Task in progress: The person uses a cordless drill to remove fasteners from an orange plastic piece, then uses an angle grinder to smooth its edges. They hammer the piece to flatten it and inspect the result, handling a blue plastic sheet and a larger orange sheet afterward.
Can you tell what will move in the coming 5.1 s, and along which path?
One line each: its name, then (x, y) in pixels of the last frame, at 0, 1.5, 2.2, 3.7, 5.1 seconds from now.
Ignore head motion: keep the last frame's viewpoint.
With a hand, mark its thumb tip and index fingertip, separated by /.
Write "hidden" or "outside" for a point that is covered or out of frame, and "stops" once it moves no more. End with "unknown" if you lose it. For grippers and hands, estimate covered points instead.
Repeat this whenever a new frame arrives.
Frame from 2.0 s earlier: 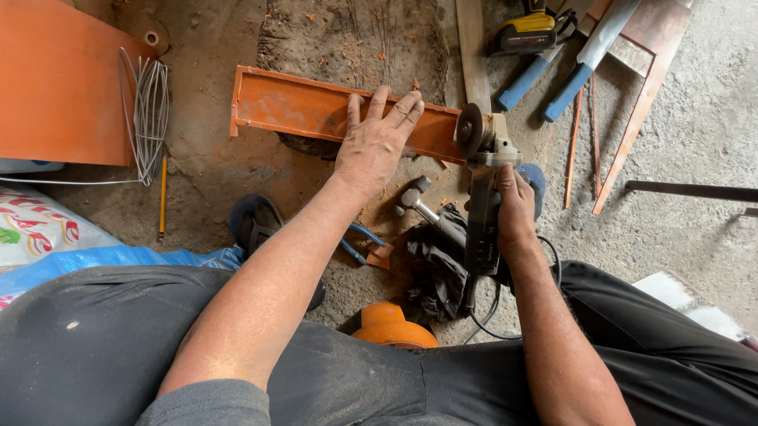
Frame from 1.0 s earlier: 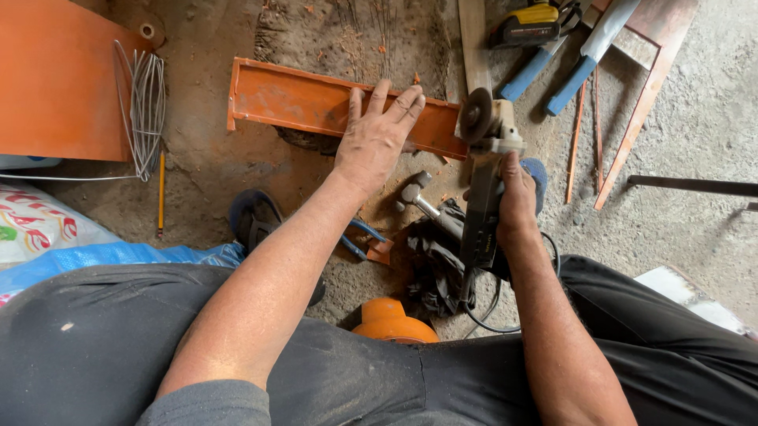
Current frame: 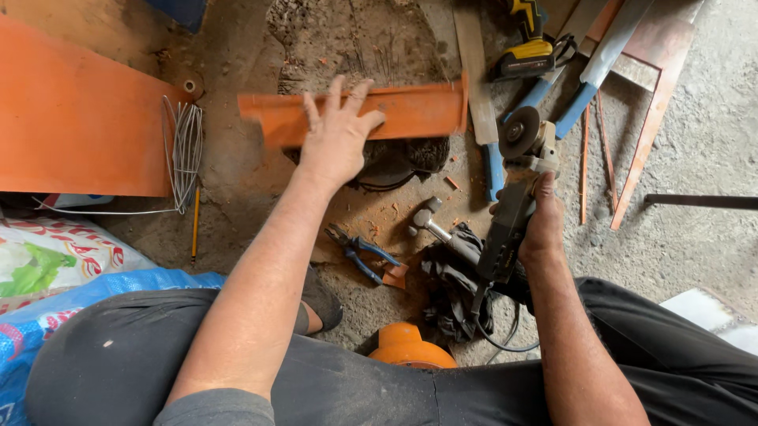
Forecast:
orange plastic piece with raised edges: (361, 114) (362, 121) (395, 90) (402, 105) (398, 103)
angle grinder: (516, 194) (510, 201) (492, 210) (471, 215) (472, 213)
left hand: (343, 146)/(377, 121) (383, 241)/(358, 155) (402, 172)/(384, 107) stops
right hand: (554, 176)/(511, 188) (552, 175)/(510, 180) (519, 190)/(486, 198) (483, 188)/(470, 200) (482, 182)/(466, 197)

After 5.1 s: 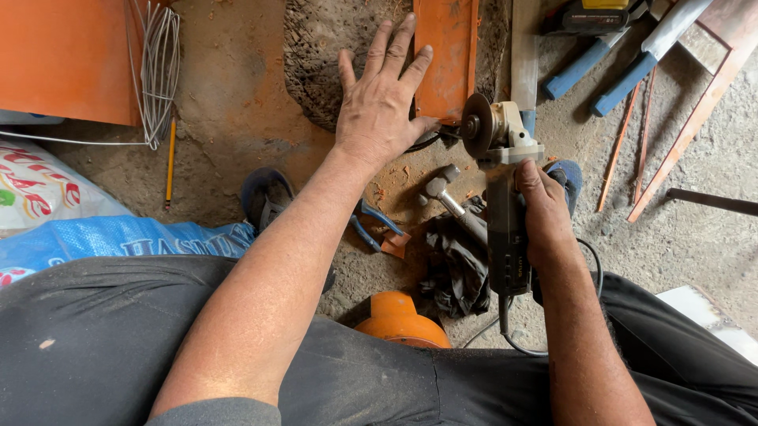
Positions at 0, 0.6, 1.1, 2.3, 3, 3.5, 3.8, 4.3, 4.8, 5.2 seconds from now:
orange plastic piece with raised edges: (444, 45) (443, 45) (441, 15) outside outside outside (459, 3) (449, 21) (465, 72) (496, 181)
angle grinder: (507, 192) (514, 188) (548, 174) (594, 170) (634, 179) (615, 170) (593, 180) (607, 164) (639, 201) (639, 201)
left hand: (432, 126)/(428, 50) (433, 126)/(427, 51) (415, 133)/(422, 55) (443, 105)/(422, 39) (428, 113)/(425, 52) (416, 107)/(415, 43) (407, 97)/(410, 40) (372, 82)/(371, 50) (358, 76)/(371, 57) (389, 107)/(423, 106)
right hand: (530, 159)/(501, 171) (547, 156)/(508, 175) (589, 152)/(552, 153) (609, 167)/(576, 158) (613, 187)/(629, 180) (595, 181)/(611, 175) (580, 186)/(600, 183) (578, 177)/(623, 180) (663, 83)/(692, 66) (570, 177)/(561, 174)

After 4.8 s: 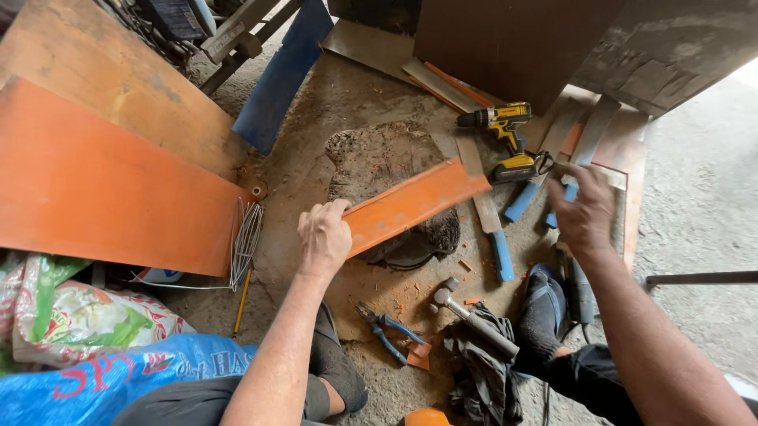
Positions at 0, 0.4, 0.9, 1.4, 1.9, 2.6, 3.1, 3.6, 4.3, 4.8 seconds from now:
orange plastic piece with raised edges: (405, 206) (423, 263) (405, 227) (373, 233) (392, 237) (339, 246) (410, 284) (422, 278) (414, 278) (408, 287)
ball-peen hammer: (473, 321) (473, 321) (473, 321) (473, 321) (473, 321) (473, 321) (469, 315) (482, 296) (512, 301) (509, 293)
left hand: (339, 219)/(346, 208) (336, 226)/(354, 223) (425, 251)/(427, 239) (403, 264)/(403, 234) (396, 260)/(397, 239) (333, 228)/(329, 227) (412, 261)/(406, 256) (425, 261)/(411, 243) (429, 265)/(408, 252) (427, 277)/(399, 268)
right hand: (547, 189)/(559, 177) (483, 256)/(483, 256) (469, 286)/(461, 286) (433, 303)/(421, 295) (423, 330)/(415, 315) (478, 283)/(483, 276) (466, 326)/(471, 315) (462, 294)/(472, 298) (490, 300)/(501, 301) (486, 290)/(496, 294)

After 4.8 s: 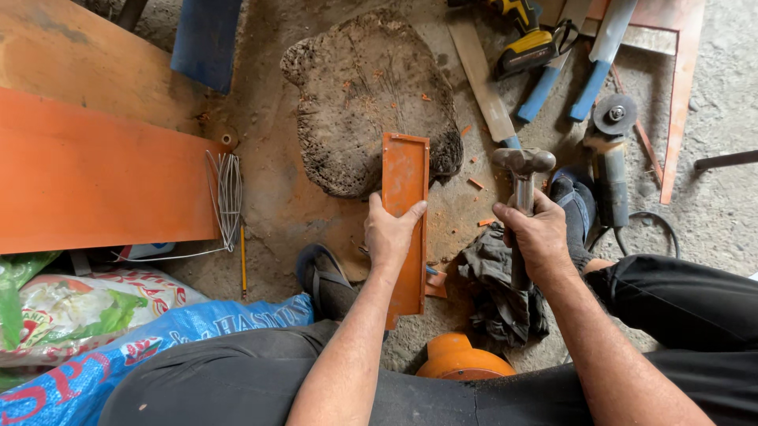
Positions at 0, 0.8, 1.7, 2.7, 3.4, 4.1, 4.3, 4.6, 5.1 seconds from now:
orange plastic piece with raised edges: (405, 219) (411, 212) (416, 214) (417, 218) (420, 216) (422, 215) (424, 218) (421, 227) (422, 219)
ball-peen hammer: (522, 207) (484, 189) (462, 185) (485, 171) (476, 173) (468, 172) (468, 175) (484, 172) (472, 179)
left hand: (424, 205)/(393, 199) (431, 205)/(397, 196) (435, 208)/(400, 199) (421, 205)/(407, 181) (424, 204)/(409, 179) (425, 202)/(410, 177) (425, 203)/(411, 179) (430, 202)/(422, 179) (426, 196)/(419, 178)
right hand: (495, 207)/(507, 210) (487, 183)/(483, 204) (470, 178)/(473, 198) (491, 168)/(488, 189) (480, 172)/(481, 194) (470, 170)/(479, 191) (474, 169)/(480, 192) (499, 165)/(495, 186) (486, 173)/(486, 193)

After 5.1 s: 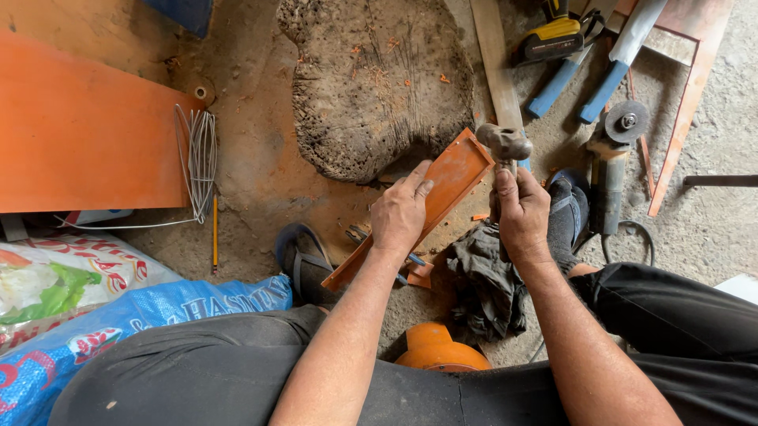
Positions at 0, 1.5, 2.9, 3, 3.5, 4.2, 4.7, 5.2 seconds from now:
orange plastic piece with raised edges: (423, 207) (420, 211) (420, 208) (420, 208) (420, 203) (423, 206) (417, 205) (361, 187)
ball-peen hammer: (506, 180) (492, 179) (492, 180) (489, 178) (492, 173) (489, 176) (515, 162) (486, 196)
left hand: (432, 184)/(425, 163) (433, 182)/(424, 160) (431, 183)/(422, 161) (432, 182)/(424, 161) (431, 181)/(424, 161) (432, 182)/(425, 161) (430, 189)/(428, 170) (421, 192)/(417, 188)
right hand: (502, 171)/(496, 191) (481, 171)/(485, 188) (481, 171)/(483, 189) (480, 170)/(485, 189) (479, 168)/(485, 186) (480, 170)/(484, 187) (490, 168)/(502, 164) (464, 206)/(462, 184)

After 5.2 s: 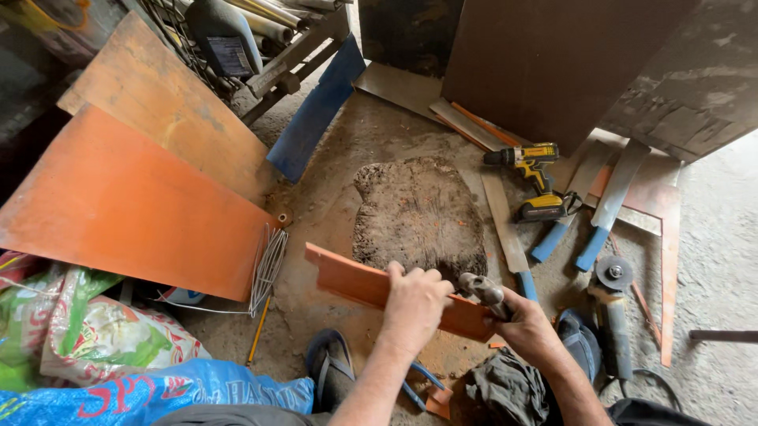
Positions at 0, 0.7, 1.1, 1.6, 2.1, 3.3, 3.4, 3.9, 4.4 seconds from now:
orange plastic piece with raised edges: (397, 293) (402, 228) (410, 219) (416, 230) (449, 268) (456, 260) (458, 263) (459, 263) (457, 307)
ball-peen hammer: (502, 311) (500, 310) (501, 316) (498, 320) (522, 320) (507, 299) (504, 302) (511, 302) (497, 331)
left hand: (446, 300)/(443, 297) (442, 261)/(429, 245) (449, 264)/(440, 251) (449, 262)/(423, 247) (466, 291)/(445, 275) (468, 285)/(448, 280) (468, 285)/(448, 278) (467, 290)/(452, 284) (468, 290)/(459, 276)
right hand: (484, 318)/(481, 299) (478, 305)/(482, 291) (480, 310)/(485, 296) (479, 316)/(484, 303) (507, 305)/(512, 307) (497, 286)/(495, 282) (495, 288)/(494, 284) (493, 286)/(494, 280) (474, 323)/(481, 301)

